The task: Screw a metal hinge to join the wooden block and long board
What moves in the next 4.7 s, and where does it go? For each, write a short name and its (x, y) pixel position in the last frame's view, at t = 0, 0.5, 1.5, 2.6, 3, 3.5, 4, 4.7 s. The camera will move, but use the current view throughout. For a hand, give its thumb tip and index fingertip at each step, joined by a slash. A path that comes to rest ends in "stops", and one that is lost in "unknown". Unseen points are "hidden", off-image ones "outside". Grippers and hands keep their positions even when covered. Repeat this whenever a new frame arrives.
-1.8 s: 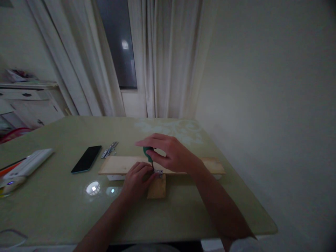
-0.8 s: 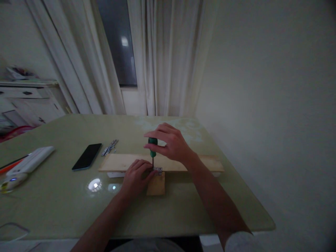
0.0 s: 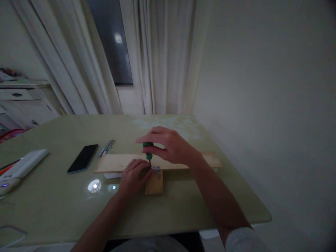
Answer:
green-handled screwdriver: (149, 154) (150, 150) (149, 151) (152, 151) stops
right hand: (143, 149)/(137, 143) (142, 145)/(140, 138) (143, 145)/(135, 136) (146, 145)/(148, 139) (142, 149)/(143, 142) (146, 145)/(146, 135) (149, 140)/(149, 134) (142, 142)/(144, 134)

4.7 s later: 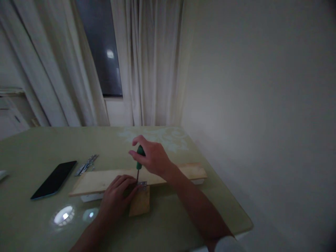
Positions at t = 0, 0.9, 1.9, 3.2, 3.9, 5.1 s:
green-handled screwdriver: (139, 164) (138, 161) (111, 183) (144, 160) (143, 161) (117, 172)
right hand: (128, 156)/(130, 147) (133, 158)/(130, 143) (111, 185)/(95, 179) (137, 145)/(145, 144) (133, 148)/(143, 148) (118, 175)/(100, 165)

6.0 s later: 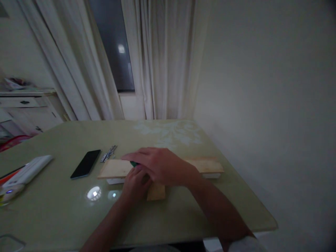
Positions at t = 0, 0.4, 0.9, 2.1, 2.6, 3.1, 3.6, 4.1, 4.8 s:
green-handled screwdriver: (135, 165) (154, 153) (151, 156) hidden hidden hidden (175, 151) (169, 153) (164, 152)
left hand: (152, 174)/(151, 174) (155, 174)/(154, 173) (155, 174)/(154, 173) (130, 148)/(128, 150) unknown
right hand: (139, 168)/(121, 160) (146, 146)/(151, 143) (146, 152)/(136, 142) unknown

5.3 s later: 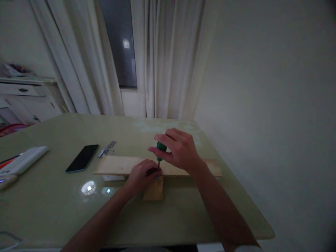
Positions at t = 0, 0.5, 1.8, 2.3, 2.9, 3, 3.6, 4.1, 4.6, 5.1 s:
right hand: (153, 148)/(154, 141) (147, 153)/(150, 148) (155, 147)/(151, 140) (154, 149)/(148, 136) (154, 146)/(159, 143) (156, 145)/(155, 134) (156, 145)/(153, 136) (148, 152)/(150, 144) (151, 146)/(151, 138) (157, 147)/(147, 133)

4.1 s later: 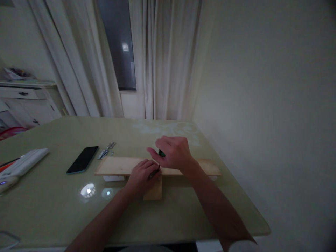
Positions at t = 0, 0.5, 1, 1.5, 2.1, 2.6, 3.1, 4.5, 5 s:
green-handled screwdriver: (162, 155) (160, 150) (158, 150) (156, 150) (164, 154) (162, 148) (160, 152) stops
right hand: (148, 152)/(149, 145) (150, 147)/(151, 138) (156, 147)/(146, 134) (157, 148)/(142, 128) (152, 147)/(152, 142) (155, 143)/(150, 134) (158, 146)/(146, 131) (154, 147)/(145, 137) (150, 149)/(149, 141)

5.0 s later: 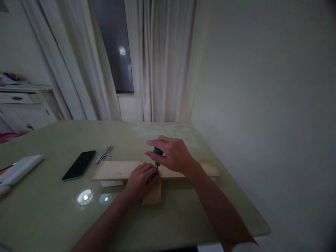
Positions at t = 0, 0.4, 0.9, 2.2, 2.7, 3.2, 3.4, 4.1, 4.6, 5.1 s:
right hand: (149, 152)/(147, 145) (150, 155)/(145, 151) (150, 150)/(152, 147) (151, 149)/(152, 143) (154, 146)/(159, 144) (151, 152)/(152, 145) (151, 154)/(152, 148) (153, 161)/(144, 154) (153, 155)/(147, 146) (158, 157)/(148, 150)

